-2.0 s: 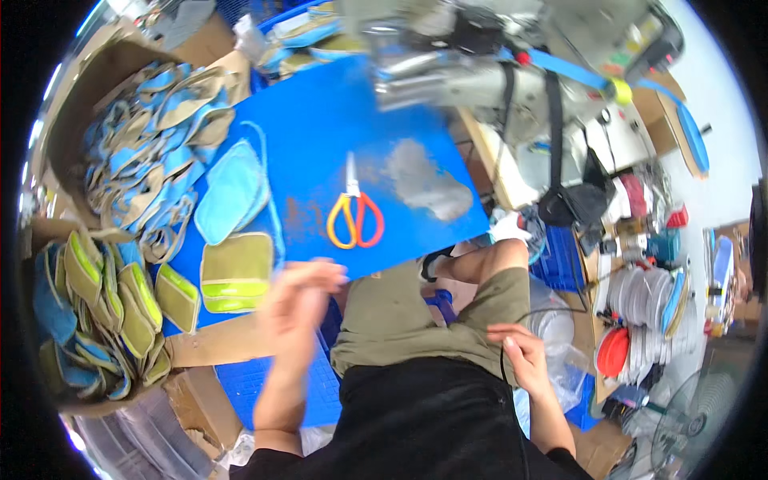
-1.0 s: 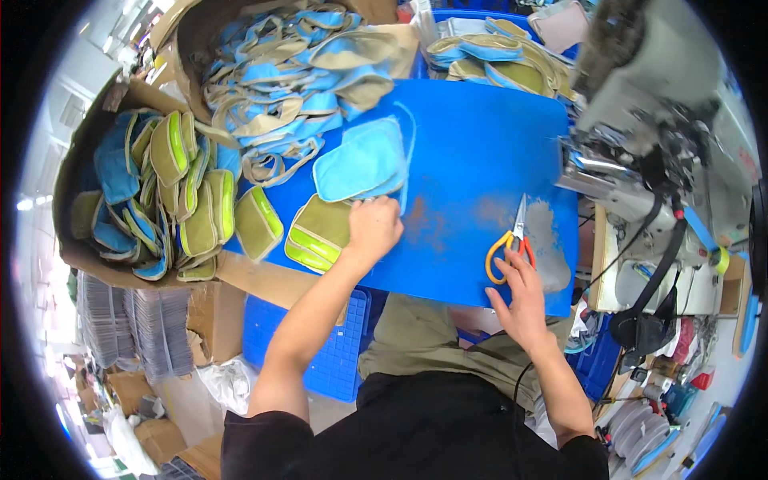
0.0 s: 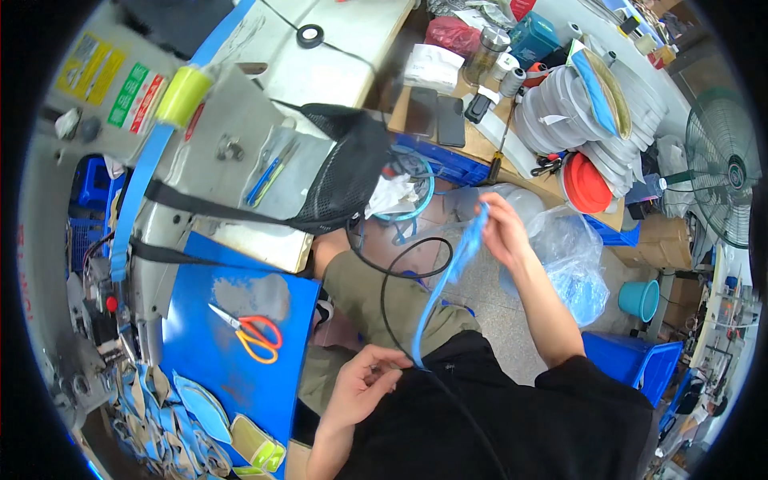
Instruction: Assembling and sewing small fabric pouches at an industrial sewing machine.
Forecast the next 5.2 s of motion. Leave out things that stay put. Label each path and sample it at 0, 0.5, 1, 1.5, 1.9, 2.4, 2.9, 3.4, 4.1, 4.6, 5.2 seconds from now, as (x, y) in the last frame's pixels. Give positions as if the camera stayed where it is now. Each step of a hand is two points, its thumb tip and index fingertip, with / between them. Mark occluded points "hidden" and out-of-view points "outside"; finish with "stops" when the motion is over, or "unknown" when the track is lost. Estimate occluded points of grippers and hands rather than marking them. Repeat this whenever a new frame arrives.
long blue binding tape scrap: (454, 266) (395, 186) (420, 176) hidden hidden hidden hidden hidden hidden hidden hidden
blue and khaki zippered fabric loop: hidden hidden hidden hidden hidden hidden hidden hidden (162, 466) (203, 421) (222, 411)
left hand: (399, 373)/(402, 358) (348, 383)/(342, 378) (354, 384)/(353, 376) outside outside outside (239, 430)/(229, 430) (212, 434)/(206, 431) outside (210, 449)/(196, 428) (179, 415)/(173, 401)
right hand: (490, 205)/(484, 198) (414, 186)/(413, 183) (477, 240)/(475, 237) (454, 268)/(461, 225) (342, 368)/(344, 354) (278, 366)/(260, 361) (292, 341)/(266, 337) (288, 352)/(262, 347) (283, 365)/(267, 364) (235, 455)/(203, 428) (275, 423)/(274, 416)

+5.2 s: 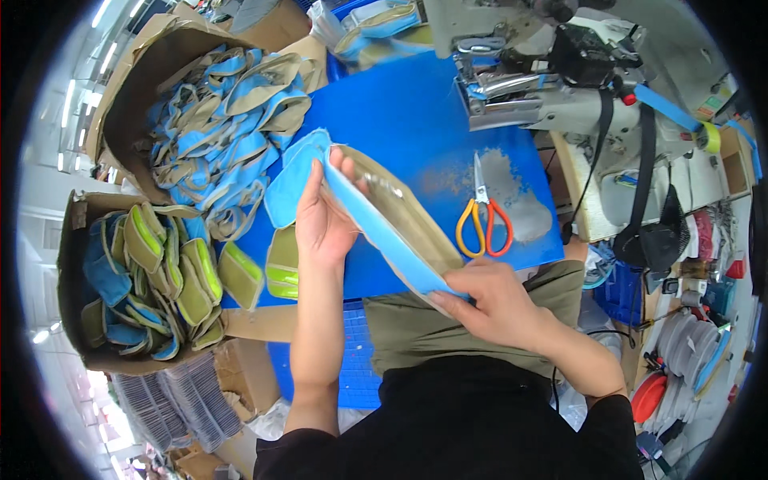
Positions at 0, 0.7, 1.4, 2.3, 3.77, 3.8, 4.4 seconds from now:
blue and khaki zippered fabric loop: (394, 228) (382, 239) (382, 234) (405, 250) (410, 250) (411, 250) (422, 287)
olive pouch panel with neon stripe and blue back: (294, 182) (294, 182) (294, 182) (294, 182) (292, 168) (292, 163) (296, 185)
left hand: (311, 165)/(330, 150) (312, 198)/(320, 162) (287, 194)/(298, 169) (384, 231)/(384, 201) (287, 204)/(287, 190) (280, 198)/(281, 187) (246, 203)/(249, 191)
right hand: (443, 304)/(447, 298) (454, 306)/(461, 297) (481, 296)/(483, 289) (427, 271)/(432, 263) (452, 283)/(443, 277) (451, 286)/(442, 281) (463, 313)/(448, 308)

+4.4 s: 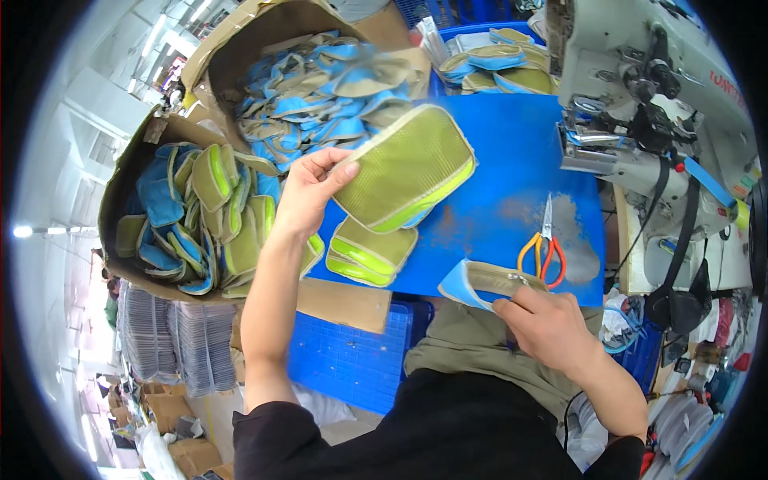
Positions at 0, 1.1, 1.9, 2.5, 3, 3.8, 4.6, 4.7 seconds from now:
blue and khaki zippered fabric loop: (490, 286) (508, 269) (505, 269) (514, 269) (516, 267) (524, 277) (525, 204) (523, 190)
olive pouch panel with neon stripe and blue back: (406, 168) (508, 214) (518, 241) (521, 254) (522, 253) (532, 252) (560, 242) (554, 234)
left hand: (356, 167)/(360, 159) (504, 243)/(505, 230) (504, 250)/(499, 242) (505, 256)/(496, 256) (505, 254)/(497, 256) (515, 246)/(502, 243) (537, 149)/(539, 135) (532, 133)/(539, 113)
right hand: (518, 317)/(508, 308) (529, 266)/(532, 260) (530, 274)/(535, 265) (535, 273)/(547, 276) (536, 270)/(556, 277) (547, 268)/(551, 258) (563, 188)/(551, 188) (567, 176)/(554, 175)

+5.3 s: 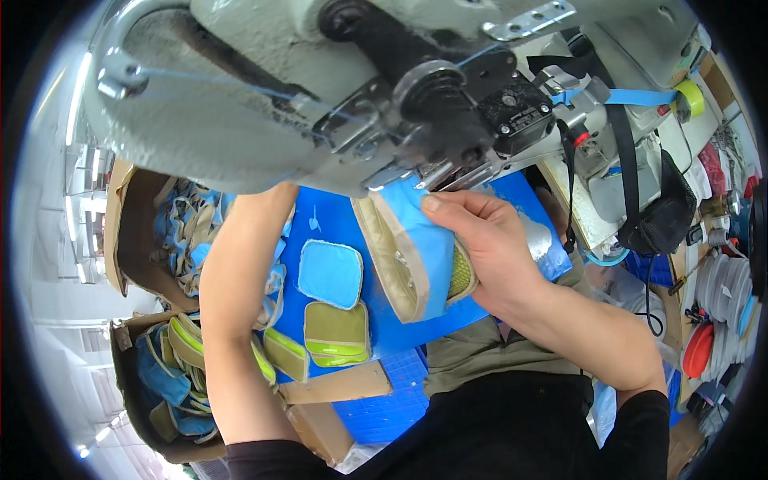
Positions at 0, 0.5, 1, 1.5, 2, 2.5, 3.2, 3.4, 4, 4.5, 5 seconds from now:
blue and khaki zippered fabric loop: (406, 250) (402, 244) (395, 289) (436, 295) (402, 255) (415, 241) (412, 267) (411, 273) (414, 240) (413, 233) (395, 241)
olive pouch panel with neon stripe and blue back: (451, 264) (449, 257) (438, 251) (472, 271) (433, 237) (459, 239) (433, 231) (435, 240) (443, 230) (439, 226) (417, 223)
left hand: (355, 114)/(363, 90) (358, 145)/(364, 119) (346, 301)/(388, 288) (406, 272)/(397, 245) (402, 239)/(387, 219) (445, 265)/(446, 229) (420, 250)/(416, 230) (406, 243)/(393, 230) (446, 261)/(448, 245) (429, 236)/(435, 214) (409, 221)/(397, 203)
right hand: (431, 204)/(421, 207) (427, 206)/(416, 207) (465, 270)/(459, 252) (477, 357)/(486, 363) (435, 253)/(429, 223) (458, 262)/(449, 242) (439, 322)/(443, 314) (443, 310)/(451, 307) (437, 246)/(447, 232) (434, 218)/(433, 202) (413, 224)/(432, 211)

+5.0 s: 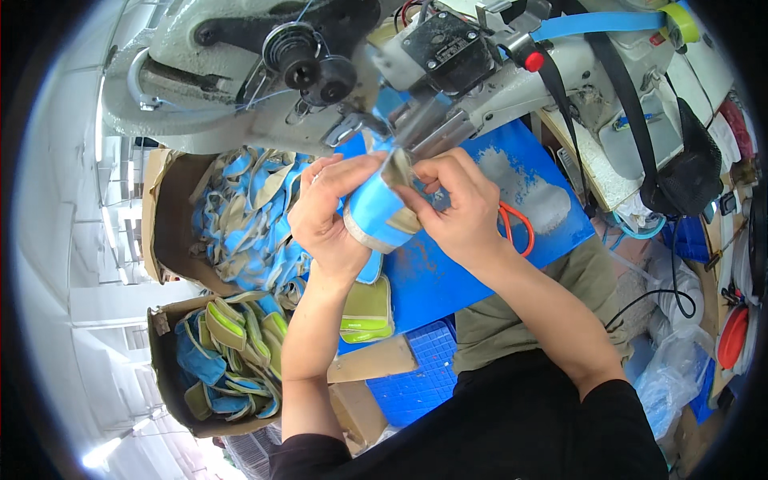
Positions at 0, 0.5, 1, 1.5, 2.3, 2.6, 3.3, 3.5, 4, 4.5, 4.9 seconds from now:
blue and khaki zippered fabric loop: (382, 204) (401, 192) (411, 206) (407, 206) (395, 207) (395, 216) (361, 202) (363, 199) (398, 216) (378, 206) (399, 204)
olive pouch panel with neon stripe and blue back: (402, 186) (427, 185) (428, 182) (424, 188) (418, 193) (421, 196) (413, 211) (413, 208) (426, 200) (405, 183) (423, 187)
left hand: (392, 184)/(375, 166) (414, 210)/(413, 187) (407, 190)/(406, 177) (414, 209)/(415, 186) (411, 205)/(393, 181) (418, 215)/(399, 190) (352, 177)/(370, 171) (376, 199)/(382, 175) (420, 228)/(402, 199) (399, 201)/(372, 173) (410, 207)/(401, 184)
right hand: (403, 188)/(419, 173) (421, 190)/(426, 175) (419, 184)/(419, 167) (422, 196)/(419, 180) (425, 205)/(420, 177) (425, 213)/(425, 189) (424, 207)/(420, 185) (424, 207)/(419, 184) (429, 202)/(426, 185) (412, 188)/(407, 170) (417, 186)/(416, 172)

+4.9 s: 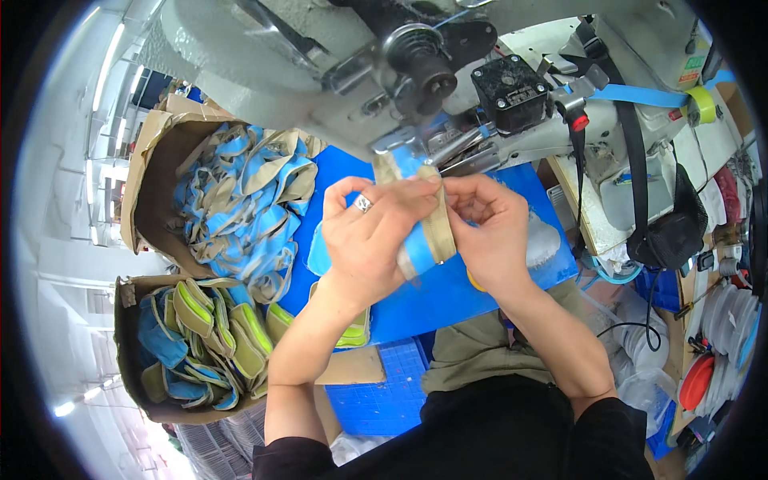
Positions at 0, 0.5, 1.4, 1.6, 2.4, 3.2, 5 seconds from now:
blue and khaki zippered fabric loop: (418, 216) (411, 206) (417, 207) (417, 209) (412, 198) (424, 215) (412, 227)
olive pouch panel with neon stripe and blue back: (444, 204) (434, 195) (448, 213) (446, 217) (441, 209) (457, 218) (457, 229)
left hand: (429, 222)/(429, 198) (427, 217)/(415, 187) (387, 206)/(383, 180) (398, 179)/(416, 174) (436, 195)/(421, 167) (445, 183)/(421, 157) (413, 224)/(417, 211)
right hand: (436, 202)/(436, 188) (430, 197)/(444, 176) (438, 189)/(445, 178) (434, 191)/(440, 177) (441, 208)/(444, 187) (453, 215)/(449, 186) (472, 256)/(466, 229)

